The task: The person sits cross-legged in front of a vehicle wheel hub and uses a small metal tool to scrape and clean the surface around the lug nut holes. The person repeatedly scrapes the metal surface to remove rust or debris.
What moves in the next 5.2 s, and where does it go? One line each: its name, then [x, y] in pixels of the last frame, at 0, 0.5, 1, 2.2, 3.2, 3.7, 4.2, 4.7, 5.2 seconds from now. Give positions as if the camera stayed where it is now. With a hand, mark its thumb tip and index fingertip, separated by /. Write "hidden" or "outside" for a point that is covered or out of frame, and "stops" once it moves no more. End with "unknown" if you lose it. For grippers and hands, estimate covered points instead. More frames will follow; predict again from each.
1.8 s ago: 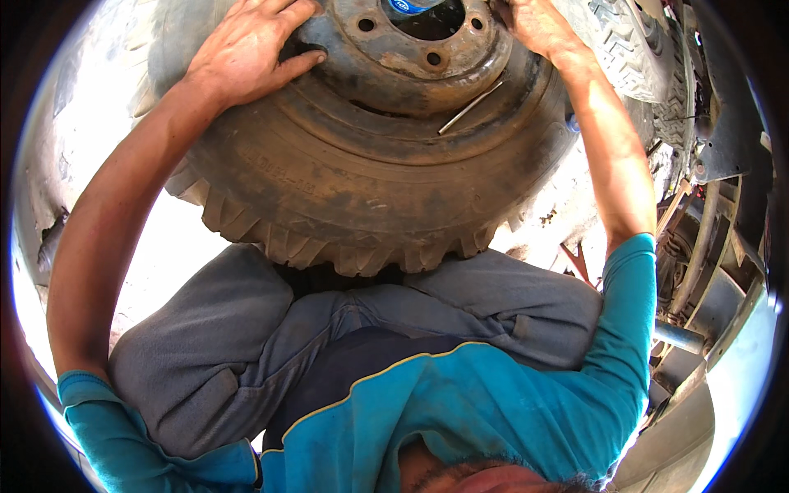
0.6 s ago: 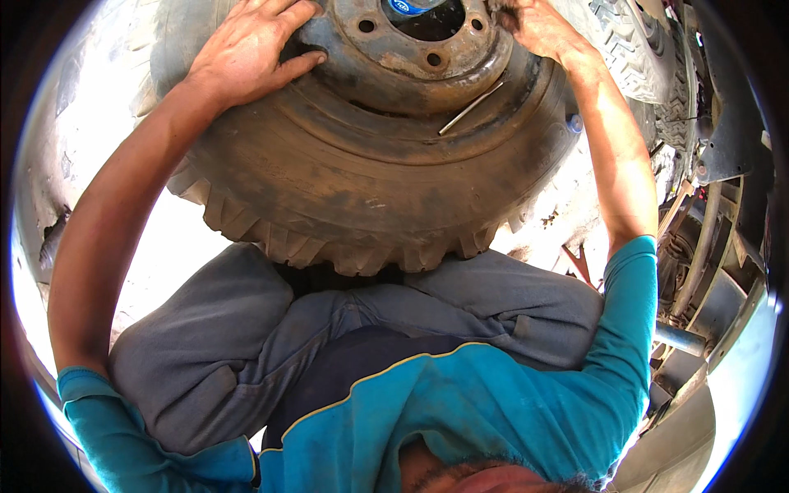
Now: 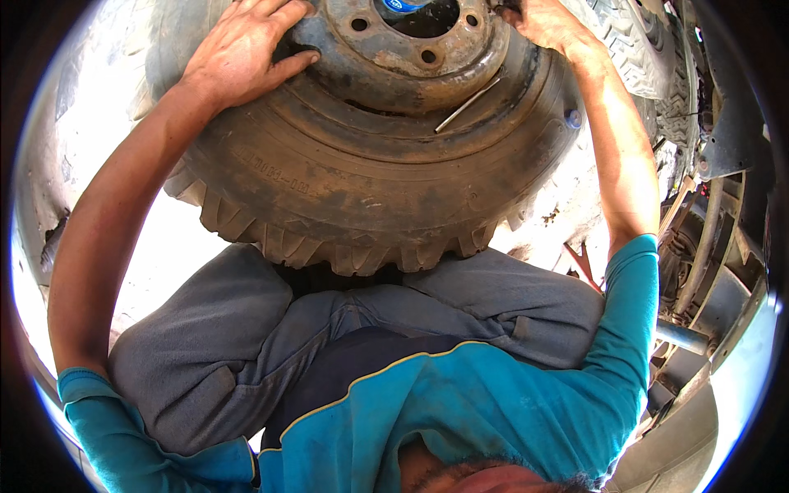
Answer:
right hand: [500, 11]/[490, 2] [498, 13]/[489, 2] [496, 14]/[497, 10] [495, 15]/[497, 16] [486, 2]/[509, 13] outside/[508, 8] [486, 3]/[505, 11] outside/[505, 4] [498, 7]/[502, 7]

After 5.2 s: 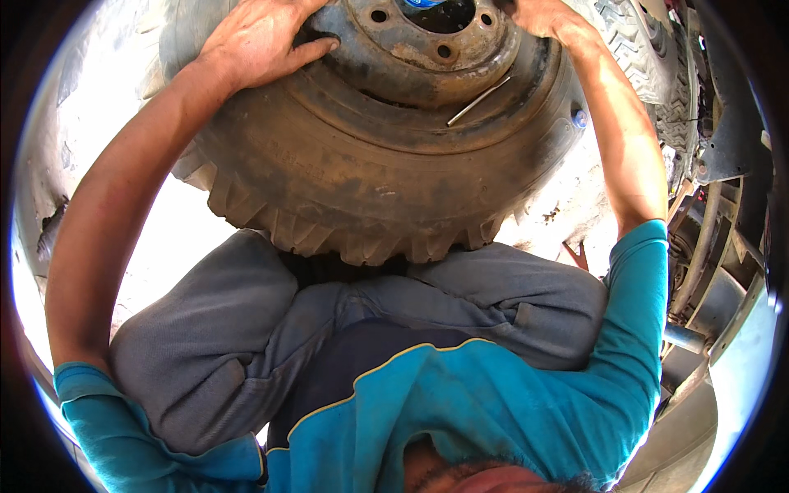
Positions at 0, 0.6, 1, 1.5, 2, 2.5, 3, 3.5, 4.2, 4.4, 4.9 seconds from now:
small dark scraping tool: hidden [510, 7] [507, 7] outside [509, 12] [505, 15] [499, 37] [506, 41] [507, 38] [505, 39] [501, 24]
right hand: [511, 10]/[514, 10] [514, 14]/[510, 7] [515, 8]/[504, 0] outside [512, 19]/[506, 9] [509, 25]/[503, 9] [500, 45]/[502, 30] [504, 47]/[508, 31] [506, 45]/[509, 30] [504, 43]/[507, 29] [501, 35]/[504, 22]

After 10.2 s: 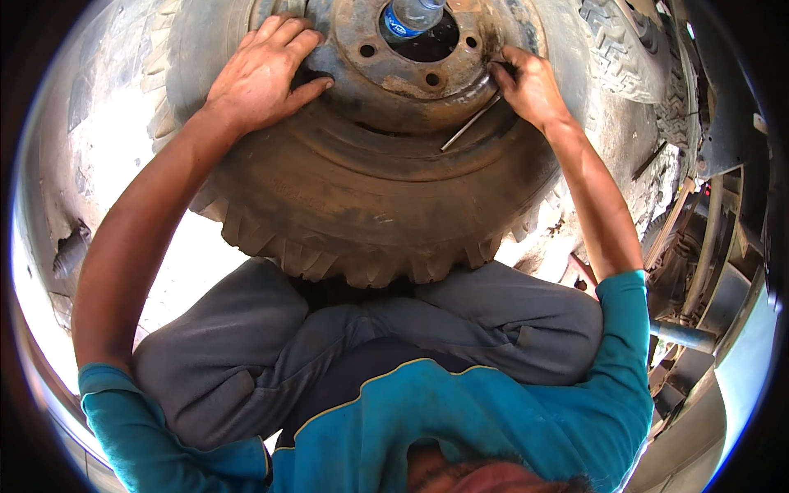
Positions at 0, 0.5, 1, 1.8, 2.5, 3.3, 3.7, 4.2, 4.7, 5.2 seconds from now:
small dark scraping tool: [497, 60] [492, 39] [489, 39] [497, 27] [498, 41] [503, 46] [497, 42] [500, 45] [499, 37] [496, 36]
right hand: [494, 59]/[494, 48] [491, 48]/[491, 37] [487, 51]/[494, 44] [506, 35]/[495, 26] stops

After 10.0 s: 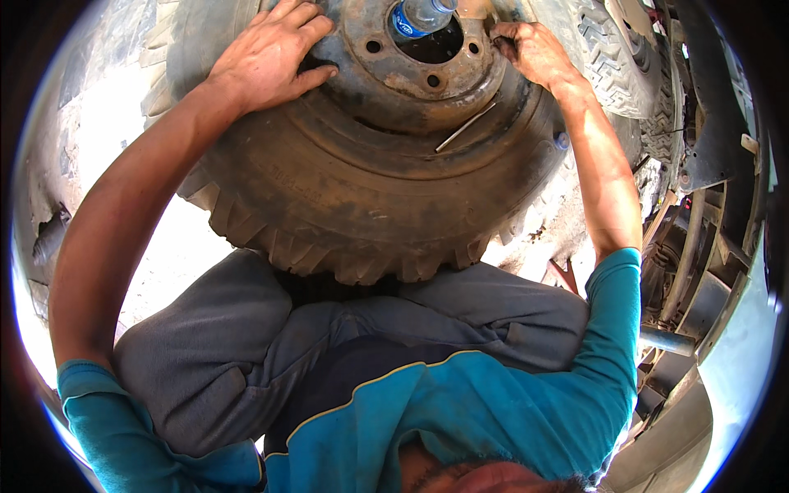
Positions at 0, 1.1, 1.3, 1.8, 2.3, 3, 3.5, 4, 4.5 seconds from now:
small dark scraping tool: [497, 39] [498, 44] [498, 43] [495, 40] [501, 56] [495, 73] [488, 81] [479, 89] [485, 74]
right hand: [504, 43]/[496, 33] [499, 43]/[492, 33] [500, 43]/[492, 34] [500, 42]/[491, 31] [504, 54]/[494, 44] [500, 76]/[488, 63] [496, 76]/[484, 64] [489, 87]/[478, 75] [493, 83]/[481, 71]

